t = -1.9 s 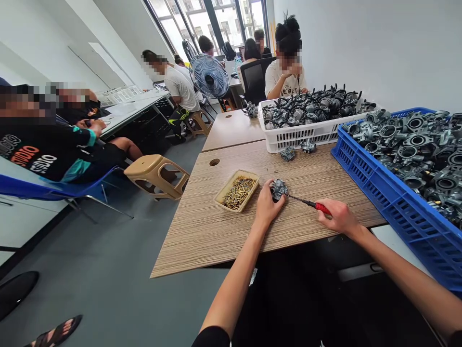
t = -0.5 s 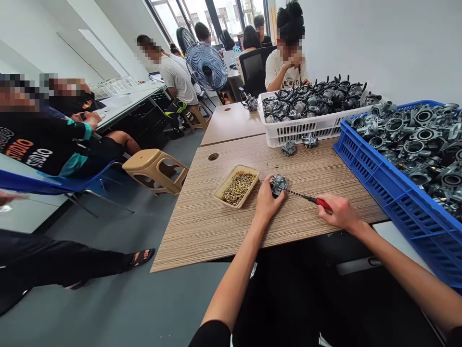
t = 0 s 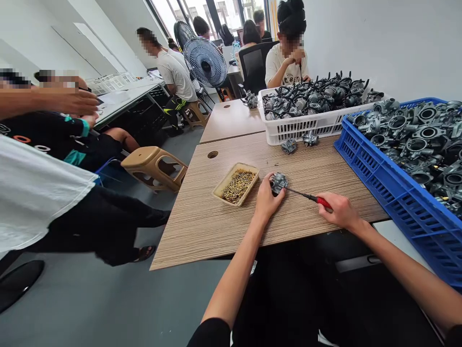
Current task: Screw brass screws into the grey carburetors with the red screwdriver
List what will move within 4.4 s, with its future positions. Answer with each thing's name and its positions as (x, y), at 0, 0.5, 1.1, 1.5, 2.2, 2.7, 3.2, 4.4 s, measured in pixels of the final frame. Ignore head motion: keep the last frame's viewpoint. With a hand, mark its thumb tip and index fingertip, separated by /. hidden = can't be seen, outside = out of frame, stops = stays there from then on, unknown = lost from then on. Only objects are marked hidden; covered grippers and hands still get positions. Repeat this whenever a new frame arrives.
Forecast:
right hand: (320, 204)/(315, 199) (320, 203)/(314, 199) (320, 203)/(315, 199) (320, 203)/(314, 199) (318, 202)/(315, 195) (319, 202)/(318, 195) (319, 201)/(318, 190) (318, 201)/(317, 191)

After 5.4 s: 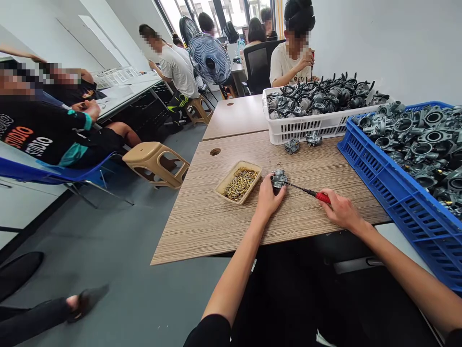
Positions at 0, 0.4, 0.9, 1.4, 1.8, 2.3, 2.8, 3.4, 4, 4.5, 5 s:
right hand: (321, 201)/(318, 194) (320, 202)/(317, 196) (319, 202)/(317, 195) (318, 202)/(316, 197) (317, 202)/(317, 201) (316, 203)/(316, 201) (316, 204)/(316, 201) (316, 204)/(317, 203) stops

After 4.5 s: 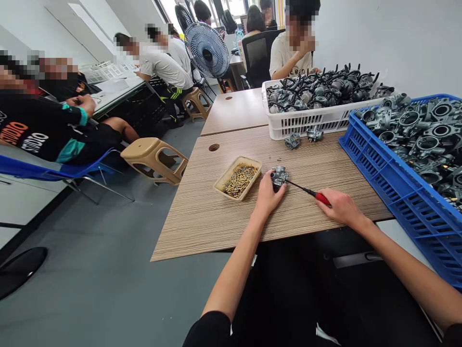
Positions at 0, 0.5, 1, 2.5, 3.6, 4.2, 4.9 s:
right hand: (316, 200)/(318, 200) (316, 200)/(320, 201) (317, 200)/(319, 199) (317, 200)/(319, 199) (318, 198)/(317, 190) (320, 197)/(317, 192) (321, 198)/(323, 192)

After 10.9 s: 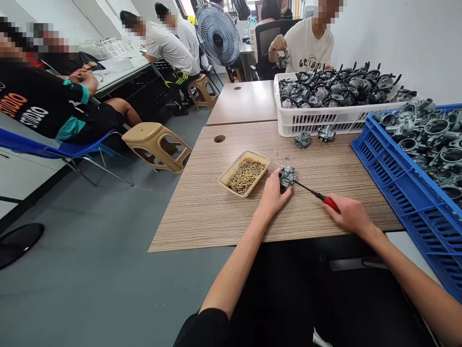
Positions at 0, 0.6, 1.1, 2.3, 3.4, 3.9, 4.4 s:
red-handled screwdriver: (319, 196) (320, 194) (320, 193) (320, 195) (325, 194) (325, 194) (330, 183)
right hand: (323, 205)/(327, 205) (327, 204)/(327, 198) (329, 203)/(325, 194) (333, 201)/(329, 201) (334, 202)/(331, 200) (334, 201)/(332, 200) (337, 190)/(340, 190)

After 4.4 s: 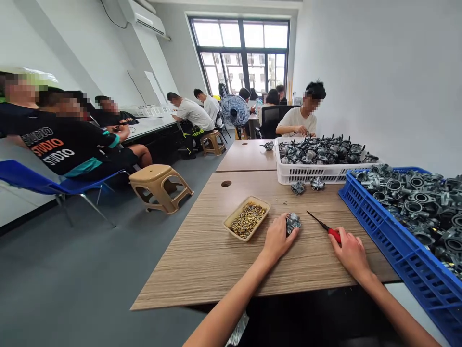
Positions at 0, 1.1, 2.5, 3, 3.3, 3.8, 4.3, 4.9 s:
grey carburetor: (292, 224) (348, 236) hidden hidden hidden hidden hidden hidden
left hand: (295, 228)/(290, 215) (286, 223)/(287, 224) (290, 227)/(288, 228) (286, 226)/(286, 229) (288, 227)/(287, 231) stops
right hand: (331, 234)/(334, 234) (325, 240)/(346, 216) unknown

